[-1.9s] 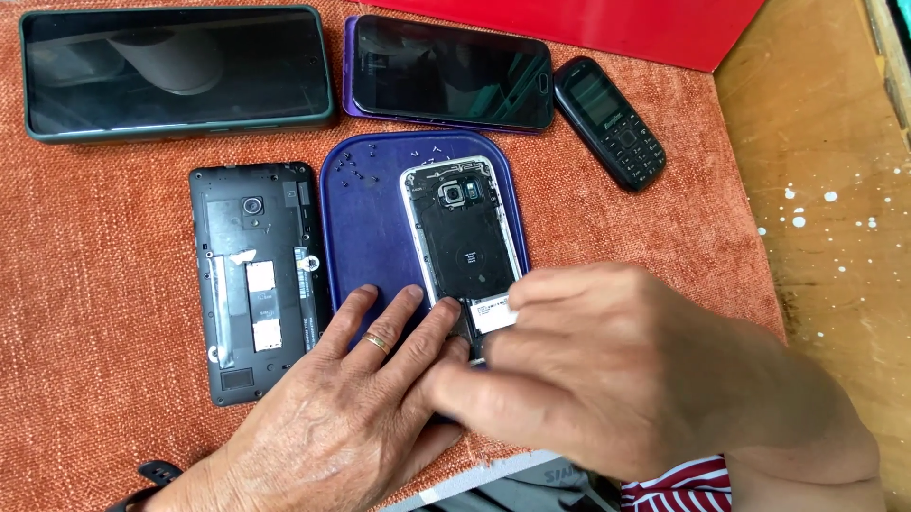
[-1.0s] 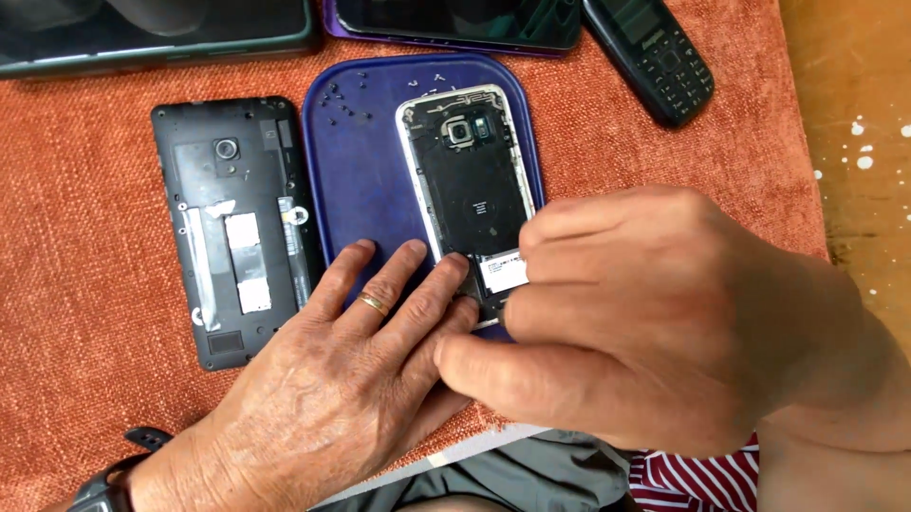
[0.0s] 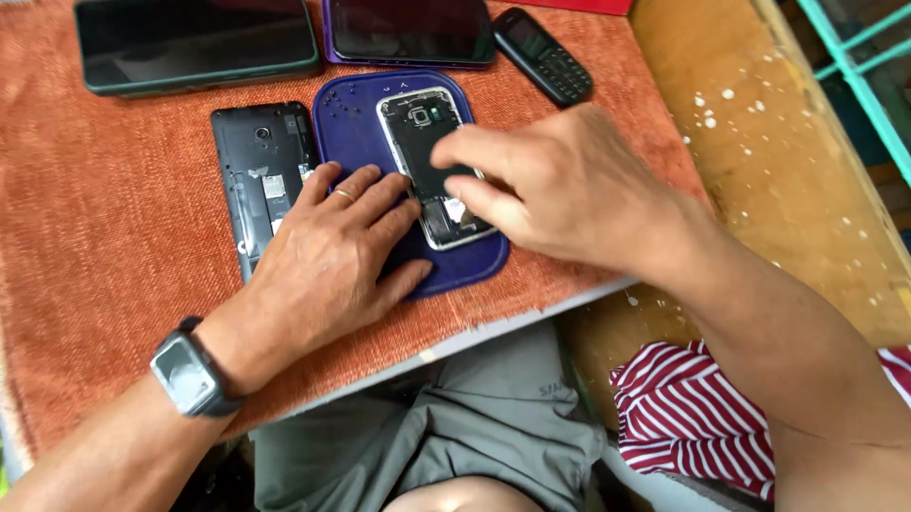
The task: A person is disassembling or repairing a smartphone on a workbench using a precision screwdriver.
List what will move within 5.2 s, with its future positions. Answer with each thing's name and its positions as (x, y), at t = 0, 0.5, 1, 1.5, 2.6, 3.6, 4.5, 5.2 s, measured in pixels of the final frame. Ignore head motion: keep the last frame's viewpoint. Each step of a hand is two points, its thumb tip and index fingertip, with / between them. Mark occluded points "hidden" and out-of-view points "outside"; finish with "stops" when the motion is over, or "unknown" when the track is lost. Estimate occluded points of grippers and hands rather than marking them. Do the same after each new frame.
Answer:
left hand: (427, 266)/(416, 202) (431, 264)/(415, 214) (434, 263)/(423, 220) (442, 267)/(429, 211) (453, 233)/(429, 176) (446, 235)/(429, 178) (447, 238)/(430, 178) (422, 227)/(423, 186)
right hand: (455, 179)/(445, 162) (462, 193)/(418, 162) (493, 194)/(421, 150) (458, 176)/(442, 154) (433, 166)/(429, 190) (455, 170)/(444, 191) (447, 169)/(433, 184) (436, 193)/(421, 205)

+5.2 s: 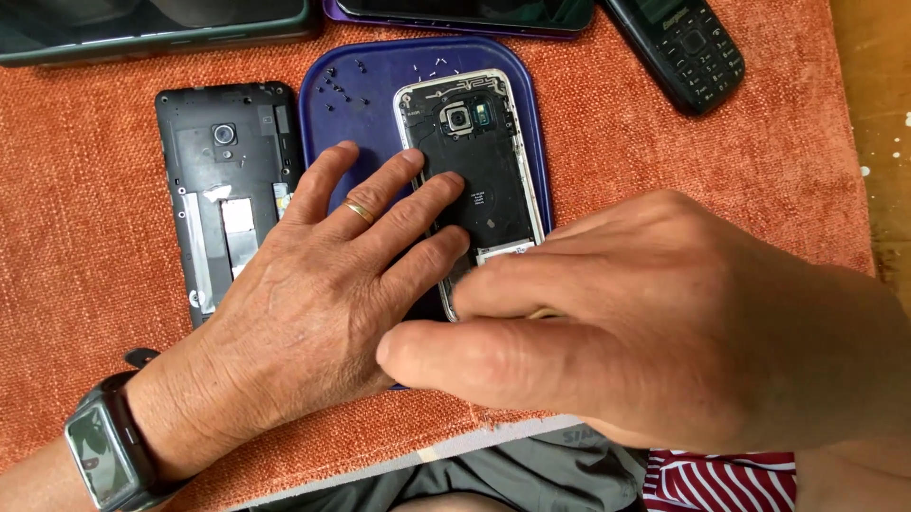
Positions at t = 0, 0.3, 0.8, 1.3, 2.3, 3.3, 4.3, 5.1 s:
gold precision screwdriver: (541, 313) (510, 310) (461, 304) (557, 268) (572, 295) (538, 294) (558, 270) (561, 250)
left hand: (446, 304)/(456, 239) (476, 326)/(462, 237) (475, 323)/(458, 239) (476, 334)/(459, 238) (479, 330)/(460, 236) (461, 337)/(461, 289) (459, 337)/(462, 276) (451, 335)/(455, 258)
right hand: (467, 305)/(437, 338) (454, 308)/(418, 341) (444, 298)/(452, 305) (479, 302)/(506, 304) (468, 338)/(493, 309) (506, 308)/(477, 300) (493, 289)/(499, 296) (505, 276)/(499, 279)

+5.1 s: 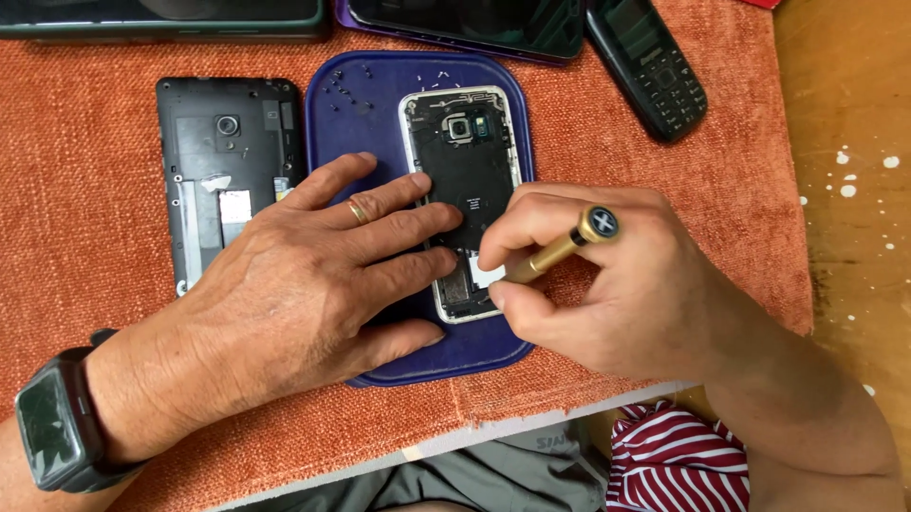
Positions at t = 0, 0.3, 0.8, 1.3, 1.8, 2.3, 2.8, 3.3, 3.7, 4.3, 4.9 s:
gold precision screwdriver: (552, 252) (548, 244) (567, 257) (549, 242) (559, 246) (564, 250) (542, 262) (535, 280) (536, 281) (498, 314) (534, 294)
left hand: (441, 333)/(448, 259) (438, 330)/(448, 257) (432, 331)/(445, 256) (428, 330)/(441, 242) (425, 333)/(435, 225) (425, 338)/(433, 214) (423, 336)/(433, 219) (427, 333)/(433, 221) (426, 333)/(433, 224) (427, 333)/(431, 228) (417, 337)/(430, 226)
right hand: (499, 275)/(496, 276) (505, 284)/(500, 286) (487, 302)/(501, 298) (503, 284)/(487, 272) (486, 281)/(492, 293) (513, 283)/(495, 278) (461, 296)/(470, 291) (447, 302)/(476, 304) (449, 298)/(480, 306) (415, 324)/(437, 322) (453, 290)/(481, 288)

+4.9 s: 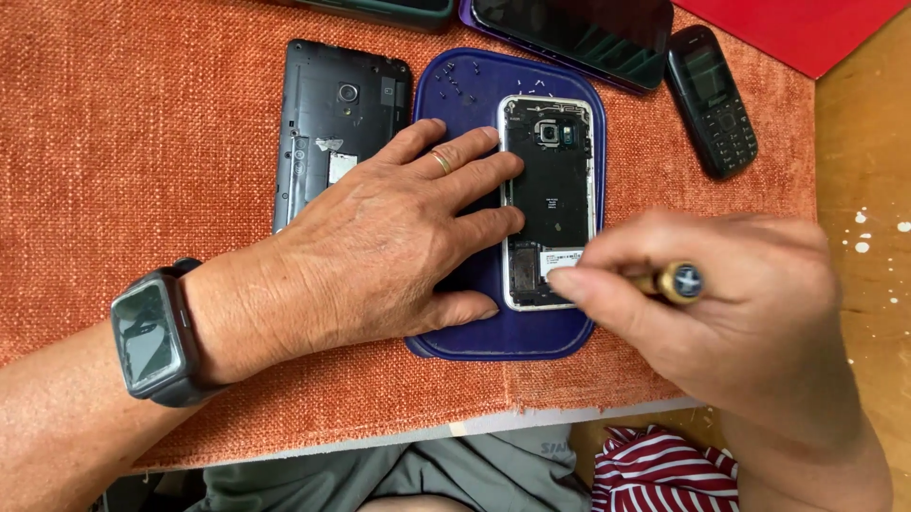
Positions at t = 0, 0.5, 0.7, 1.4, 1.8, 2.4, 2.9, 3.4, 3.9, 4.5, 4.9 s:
gold precision screwdriver: (636, 282) (658, 291) (663, 279) (638, 248) stops
right hand: (555, 270)/(584, 271) (588, 275)/(641, 289) (638, 230)/(618, 233) (627, 200)/(609, 202) (636, 194)/(609, 198) (639, 195)/(614, 198) (633, 200)/(608, 200) (634, 204)/(606, 204) (636, 196)/(608, 200) (638, 200)/(609, 199) (637, 204)/(609, 204)

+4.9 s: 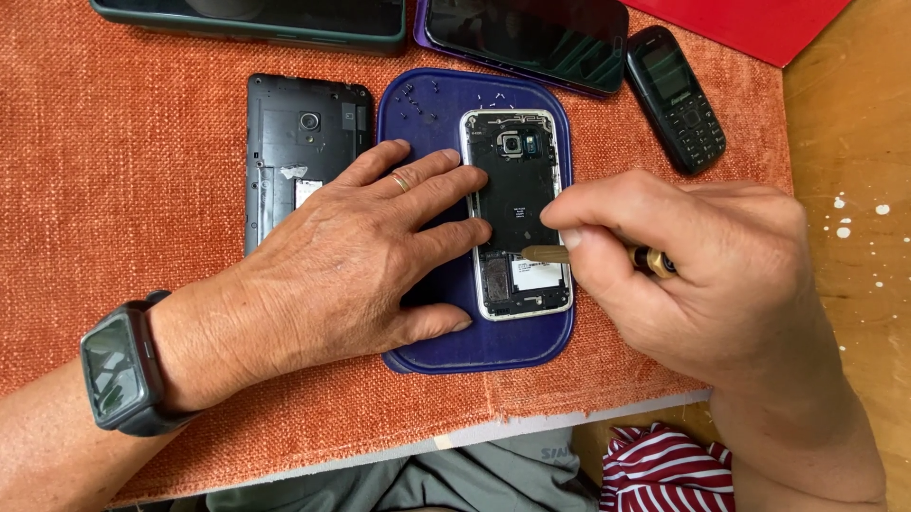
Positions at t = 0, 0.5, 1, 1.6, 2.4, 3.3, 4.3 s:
gold precision screwdriver: (591, 256) (591, 255) (588, 262) (588, 260) (587, 257) (658, 97) (643, 62)
left hand: (458, 327)/(484, 226) (457, 328)/(485, 226) (458, 327)/(486, 226) (457, 328)/(485, 226) (460, 327)/(484, 226) (456, 196)/(436, 152) (494, 62)/(490, 81)
right hand: (589, 211)/(559, 214) (589, 207)/(558, 214) (581, 213)/(557, 222) (579, 210)/(557, 218) (579, 205)/(552, 215) (689, 19)/(679, 15) outside

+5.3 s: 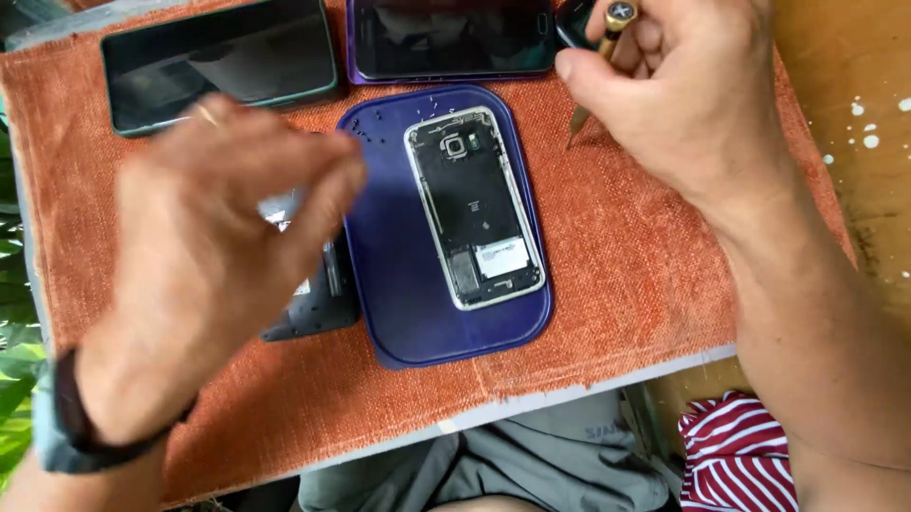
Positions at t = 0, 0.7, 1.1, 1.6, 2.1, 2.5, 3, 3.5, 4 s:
gold precision screwdriver: (596, 71) (585, 295) (582, 293) (593, 309) (585, 301) (584, 301) (577, 300) (536, 268) (530, 256)
left hand: (366, 160)/(363, 162) (398, 287)/(443, 248) (412, 285)/(451, 247) (404, 287)/(449, 252) (404, 286)/(447, 252) (400, 292)/(448, 253) (402, 290)/(448, 251) (403, 294)/(447, 259) (406, 298)/(447, 262)
right hand: (574, 53)/(608, 62) (578, 285)/(564, 278) (566, 285)/(556, 280) (580, 294)/(566, 289) (565, 287)/(559, 283) (565, 288)/(556, 281) (558, 286)/(555, 277) (471, 259)/(483, 264) (496, 270)/(484, 264)

